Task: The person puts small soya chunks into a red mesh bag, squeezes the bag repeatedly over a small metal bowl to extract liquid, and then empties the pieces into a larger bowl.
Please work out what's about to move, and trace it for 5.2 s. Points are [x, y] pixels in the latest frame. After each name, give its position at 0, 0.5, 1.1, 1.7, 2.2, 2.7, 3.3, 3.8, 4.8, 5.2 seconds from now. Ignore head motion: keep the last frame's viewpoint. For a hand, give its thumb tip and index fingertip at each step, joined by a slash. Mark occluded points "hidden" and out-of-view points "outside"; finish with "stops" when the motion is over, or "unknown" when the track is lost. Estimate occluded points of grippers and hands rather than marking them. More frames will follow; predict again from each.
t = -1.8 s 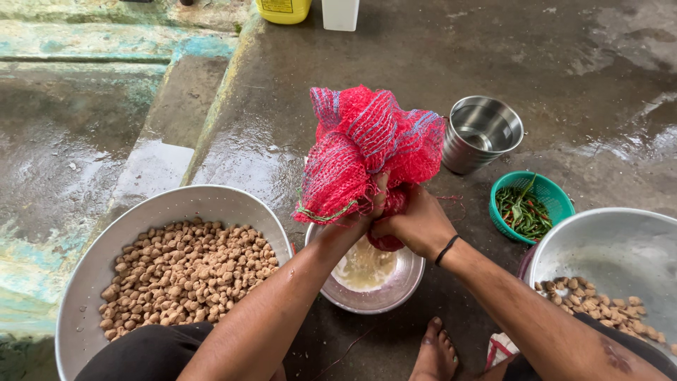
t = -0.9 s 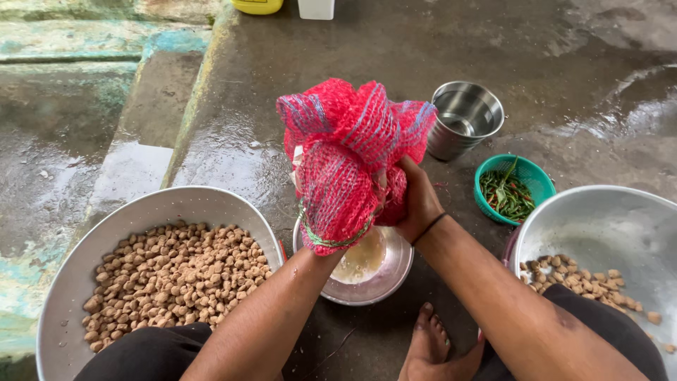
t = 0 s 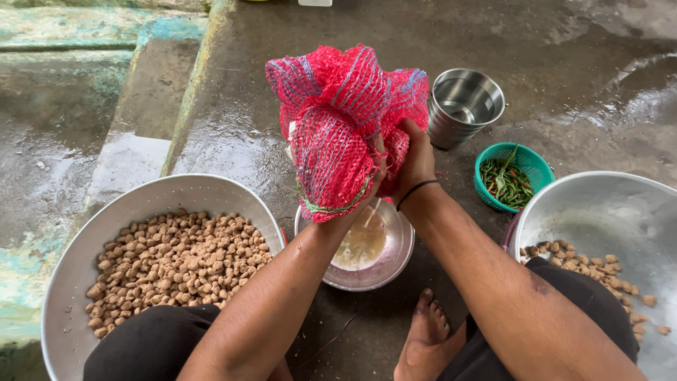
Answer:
red mesh bag: [345, 123] [345, 123] [353, 115] [357, 126] [357, 103] [378, 117] [379, 114] [373, 104] [352, 80] [348, 79]
left hand: [372, 150]/[374, 141] [373, 149]/[376, 140] [379, 137]/[380, 130] [358, 134]/[370, 127] [362, 101]/[357, 97] [378, 134]/[381, 119] [374, 135]/[383, 123] [367, 129]/[368, 122] [363, 105]/[355, 96] [362, 101]/[361, 98]
right hand: [401, 115]/[369, 114] [402, 118]/[376, 117] [396, 130]/[374, 135] [416, 129]/[396, 124] [385, 146]/[382, 123] [373, 185]/[355, 176] [367, 205]/[337, 206] [356, 206]/[353, 181] [383, 114]/[357, 115] [389, 113]/[364, 111]

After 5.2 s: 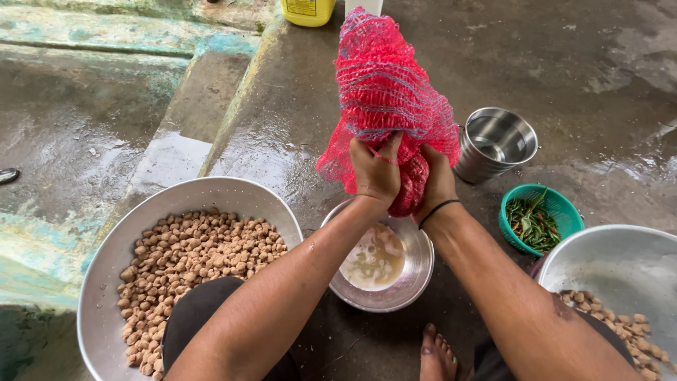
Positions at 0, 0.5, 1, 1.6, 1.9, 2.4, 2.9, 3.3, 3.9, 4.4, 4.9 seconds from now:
red mesh bag: [387, 108] [386, 106] [386, 113] [381, 126] [394, 141] [401, 127] [401, 125] [401, 127] [402, 123] [394, 113] [388, 113]
left hand: [399, 130]/[398, 127] [392, 124]/[389, 116] [386, 126]/[378, 116] [361, 124]/[382, 121] [385, 148]/[392, 135] [398, 147]/[401, 136] [398, 142]/[400, 129] [398, 139]/[396, 129] [398, 138]/[388, 123] [402, 134]/[401, 128] [399, 127]/[396, 124]
right hand: [423, 143]/[399, 139] [427, 140]/[412, 138] [429, 145]/[419, 148] [412, 161]/[382, 161] [399, 212]/[359, 215] [395, 223]/[378, 207] [396, 218]/[385, 195] [396, 216]/[387, 193] [409, 186]/[391, 174] [429, 146]/[410, 137] [431, 141]/[406, 129]

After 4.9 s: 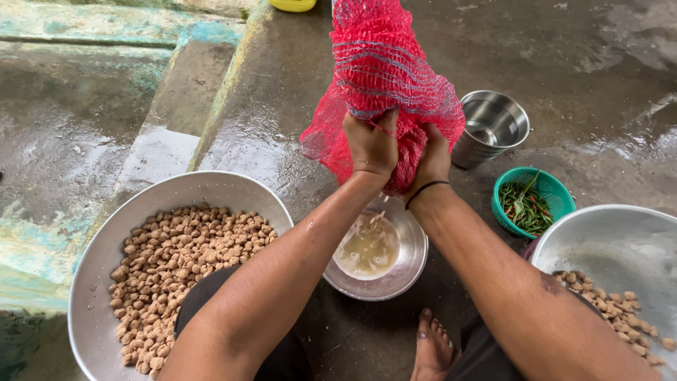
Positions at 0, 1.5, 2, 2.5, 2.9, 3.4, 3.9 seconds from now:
red mesh bag: [383, 90] [396, 81] [398, 107] [463, 128] outside outside outside
left hand: [394, 104]/[391, 101] [404, 94]/[400, 91] [371, 123]/[365, 111] [482, 178]/[484, 155] outside outside outside
right hand: [426, 119]/[401, 107] [444, 106]/[414, 91] [398, 178]/[392, 199] [503, 101]/[470, 107] outside outside outside

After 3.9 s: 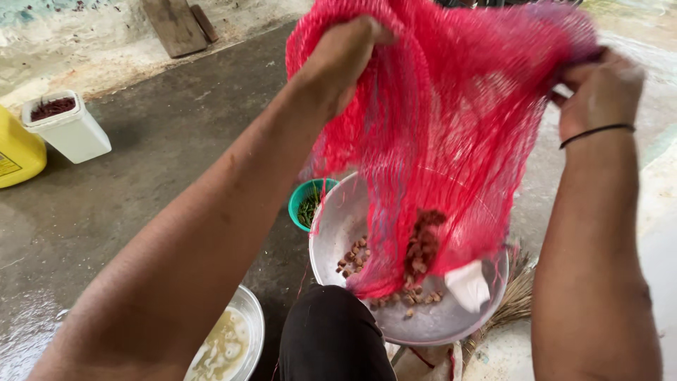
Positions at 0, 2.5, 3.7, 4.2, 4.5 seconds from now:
red mesh bag: [434, 122] [65, 203] [133, 313] stops
left hand: [387, 32]/[400, 36] outside outside outside outside
right hand: [576, 69]/[575, 49] outside outside outside outside

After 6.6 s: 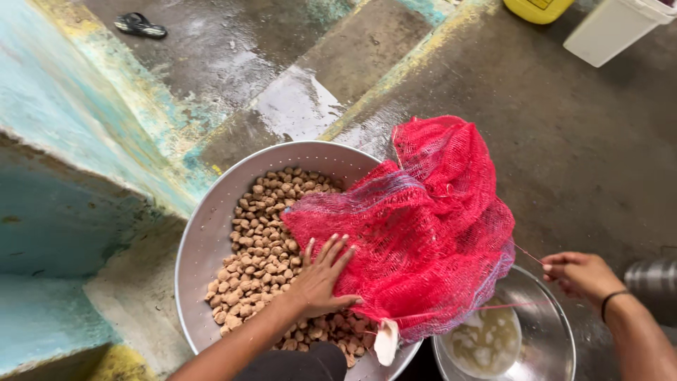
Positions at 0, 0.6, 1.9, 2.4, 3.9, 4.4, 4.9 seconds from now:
red mesh bag: [415, 228] [441, 225] [441, 225] [441, 225] [433, 214] [413, 211] [413, 210]
second batch of soya chunks: hidden [286, 284] [360, 258] [389, 256] hidden hidden hidden
left hand: [359, 302]/[350, 244] [272, 258]/[251, 235] [348, 239]/[350, 234] [372, 252]/[384, 244] [364, 241]/[358, 225] [333, 249]/[337, 228] [359, 218]/[365, 193]
right hand: [545, 267]/[539, 262] [290, 304]/[324, 277] [373, 239]/[363, 235] [406, 256]/[404, 243] [446, 308]/[454, 292] [416, 258]/[418, 241] [400, 285]/[394, 280]

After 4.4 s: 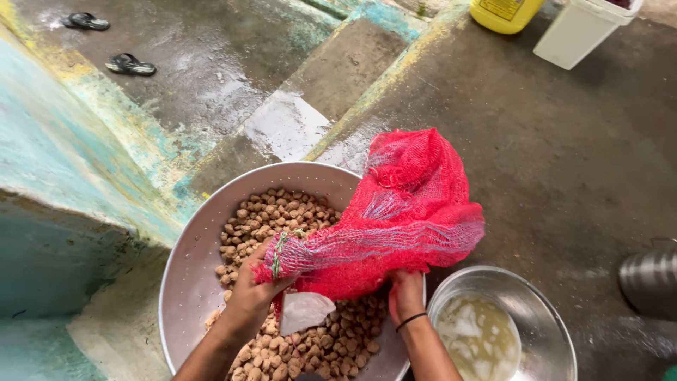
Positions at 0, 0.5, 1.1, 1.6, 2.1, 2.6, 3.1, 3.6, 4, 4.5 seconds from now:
red mesh bag: [386, 224] [386, 223] [399, 215] [388, 210] [391, 219] [391, 247] [455, 247] [535, 255] [578, 282] [585, 274]
left hand: [299, 271]/[303, 249] [323, 237]/[329, 211] [352, 313]/[319, 229] [399, 269]/[405, 255] [379, 237]/[393, 235] [424, 315]/[430, 305] [501, 281]/[510, 286] [663, 326]/[654, 323] outside [667, 365]/[658, 346]
right hand: [393, 270]/[393, 254] [380, 300]/[373, 296] [403, 239]/[397, 226] [374, 252]/[368, 236] [420, 263]/[400, 255] [396, 257]/[389, 243] [587, 380]/[480, 342] outside outside outside

